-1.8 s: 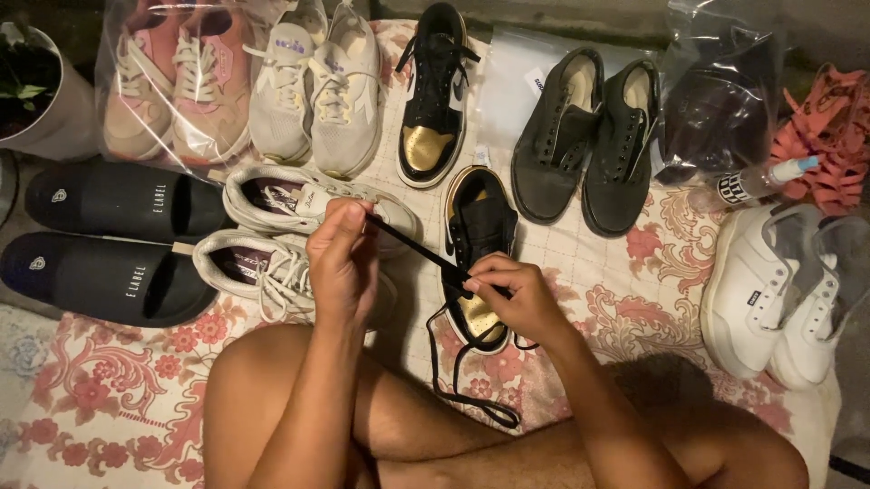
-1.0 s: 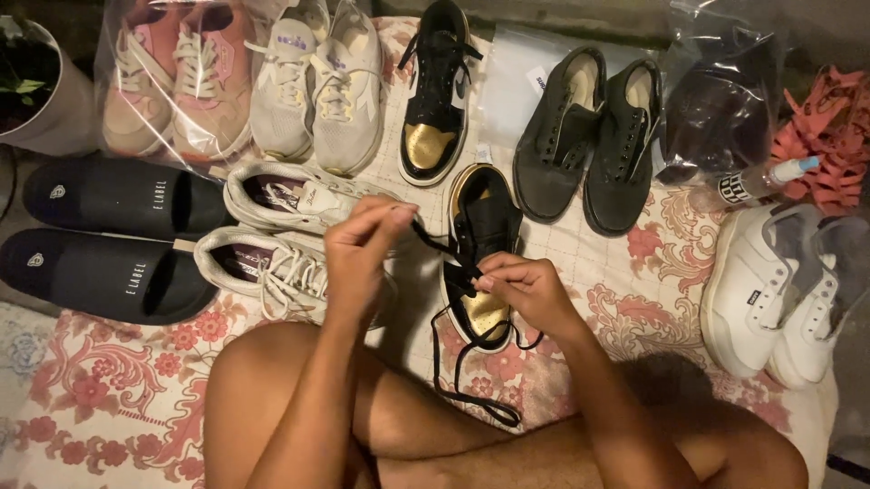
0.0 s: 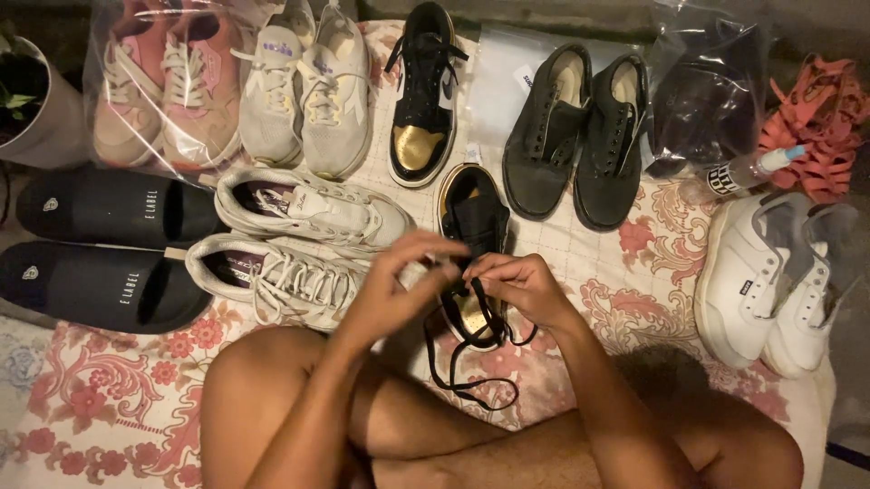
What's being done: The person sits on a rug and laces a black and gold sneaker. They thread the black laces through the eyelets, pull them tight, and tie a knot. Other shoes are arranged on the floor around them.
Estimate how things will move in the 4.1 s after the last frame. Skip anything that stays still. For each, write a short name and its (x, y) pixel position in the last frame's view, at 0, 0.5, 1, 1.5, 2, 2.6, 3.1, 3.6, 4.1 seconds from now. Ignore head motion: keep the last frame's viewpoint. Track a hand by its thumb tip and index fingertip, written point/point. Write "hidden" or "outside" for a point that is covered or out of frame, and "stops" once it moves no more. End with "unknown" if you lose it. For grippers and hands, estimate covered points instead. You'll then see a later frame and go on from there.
black and gold sneaker: (473, 254) (475, 255) (482, 257) (483, 258) (480, 258) (484, 262) (487, 262) stops
black shoelace: (478, 299) (490, 302) (490, 309) (485, 319) (491, 308) (515, 290) stops
left hand: (455, 276)/(463, 253) (488, 313)/(468, 214) (487, 289)/(475, 215) (487, 295)/(475, 215) (485, 291)/(478, 215) (516, 290)/(499, 262) (509, 281)/(511, 282) (509, 278)/(512, 272) (492, 276)/(483, 228)
right hand: (479, 284)/(474, 288) (483, 283)/(477, 287) (486, 291)/(477, 297) (482, 309)/(475, 318) (499, 289)/(487, 296) (509, 270)/(499, 280) stops

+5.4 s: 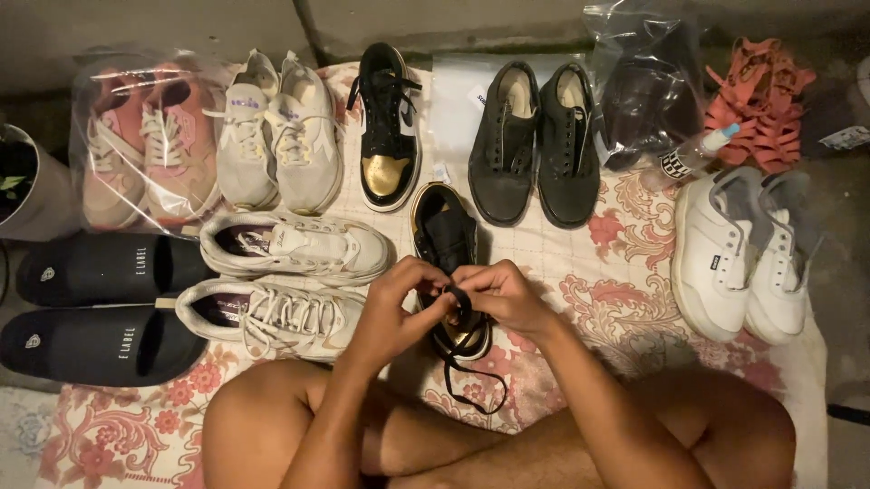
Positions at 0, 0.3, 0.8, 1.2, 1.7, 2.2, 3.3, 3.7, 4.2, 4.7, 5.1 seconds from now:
black shoelace: (459, 307) (452, 297) (430, 293) (426, 293) (424, 293) (432, 296) (460, 325) (463, 324) (462, 324) (458, 318) (477, 298)
left hand: (453, 298)/(448, 286) (445, 272)/(454, 262) (420, 257)/(428, 253) (415, 256)/(422, 249) (408, 258)/(417, 253) (425, 280)/(434, 274) (465, 326)/(415, 239) (459, 311)/(420, 248) (458, 303)/(419, 246) (455, 302)/(419, 246) (468, 343)/(417, 254)
right hand: (453, 297)/(447, 303) (453, 288)/(447, 288) (447, 291)/(440, 297) (447, 286)/(442, 293) (449, 299)/(444, 304) (451, 301)/(441, 299) (454, 296)/(446, 299) (452, 291)/(444, 295) (450, 295)/(446, 303) (451, 292)/(446, 303) (474, 260)/(466, 270)

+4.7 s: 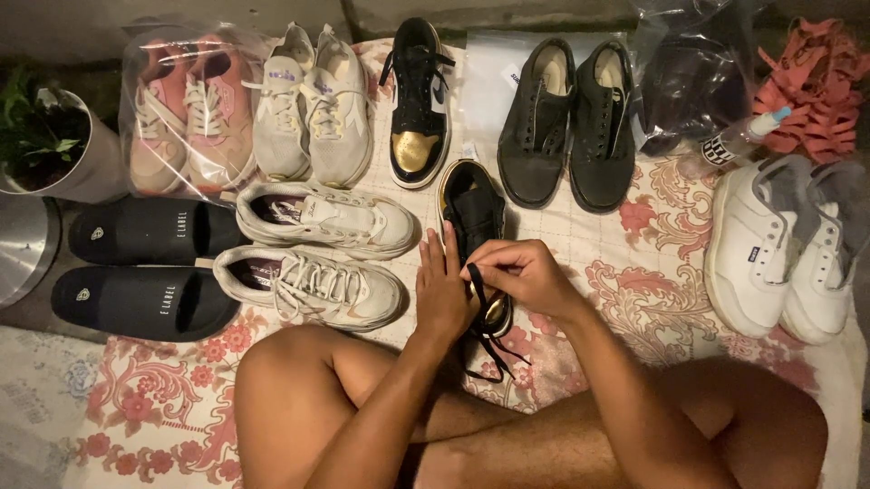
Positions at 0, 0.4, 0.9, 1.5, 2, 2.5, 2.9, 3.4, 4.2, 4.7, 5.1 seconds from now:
black shoelace: (481, 299) (502, 280) (499, 273) (486, 277) (458, 248) (462, 256) (458, 262) (453, 268) (475, 268) (505, 228) (524, 227)
left hand: (478, 286)/(444, 227) (489, 326)/(443, 234) (548, 359)/(534, 336) (464, 270)/(474, 274) (294, 197)/(331, 162) (462, 266)/(454, 280) (459, 258)/(449, 273) (459, 262)/(446, 268) (447, 260)/(446, 272) (456, 242)/(456, 270) (503, 275)/(497, 238)
right hand: (475, 273)/(470, 283) (500, 242)/(492, 251) (495, 256)/(487, 253) (481, 265)/(479, 272) (479, 260)/(475, 264) (473, 258)/(468, 265) (462, 271)/(458, 282) (457, 283)/(458, 298) (494, 282)/(492, 297) (536, 218)/(524, 227) (563, 209)/(551, 213)

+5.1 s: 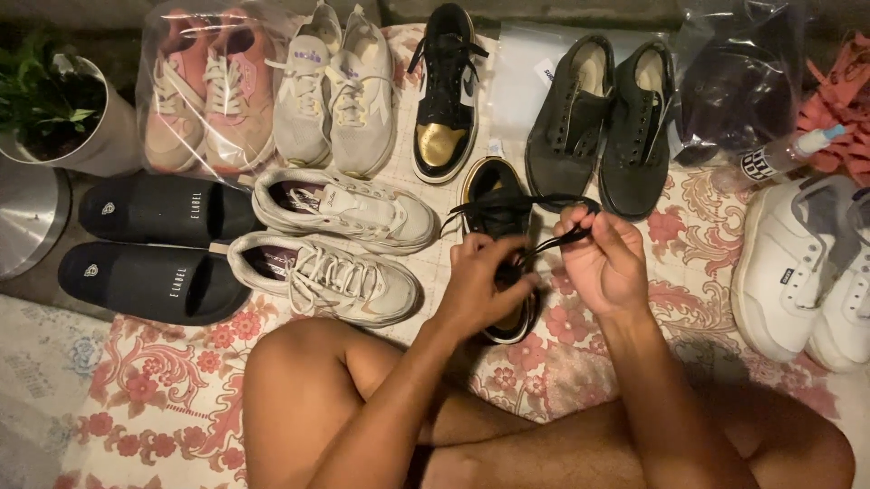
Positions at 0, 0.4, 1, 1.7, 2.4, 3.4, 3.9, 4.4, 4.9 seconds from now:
black shoelace: (555, 234) (567, 239) (607, 233) (555, 236) (553, 236) (552, 239) (561, 239) stops
left hand: (529, 283)/(524, 243) (522, 278)/(518, 274) (514, 292)/(518, 270) (508, 267)/(507, 257) (506, 255)/(500, 250) (493, 241)/(491, 245) (495, 294)/(494, 284) (506, 279)/(501, 275) (518, 285)/(504, 304)
right hand: (599, 218)/(586, 222) (645, 202)/(633, 199) (719, 189)/(701, 182) (562, 258)/(551, 239) (510, 276)/(510, 281) (493, 276)/(511, 292) (502, 267)/(511, 276) (504, 259)/(510, 275) (511, 254)/(515, 257)

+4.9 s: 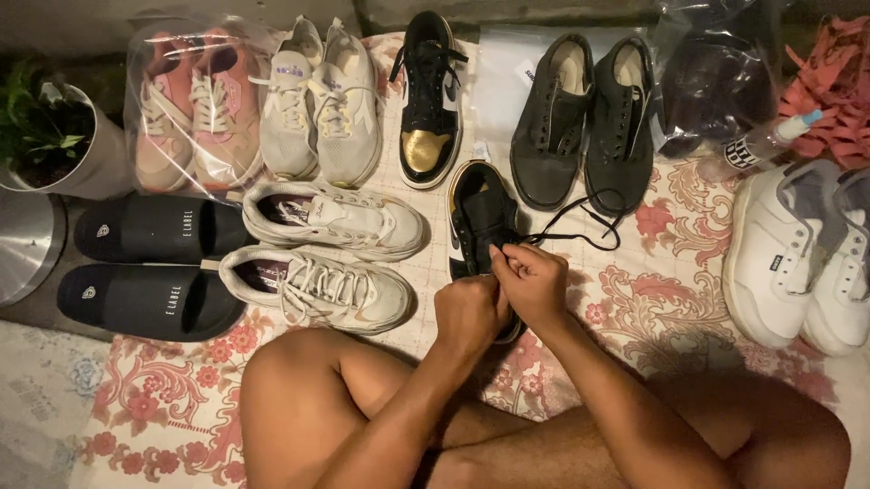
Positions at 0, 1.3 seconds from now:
left hand: (504, 283)/(491, 303) (478, 279)/(478, 247)
right hand: (495, 252)/(499, 255) (487, 255)/(506, 282)

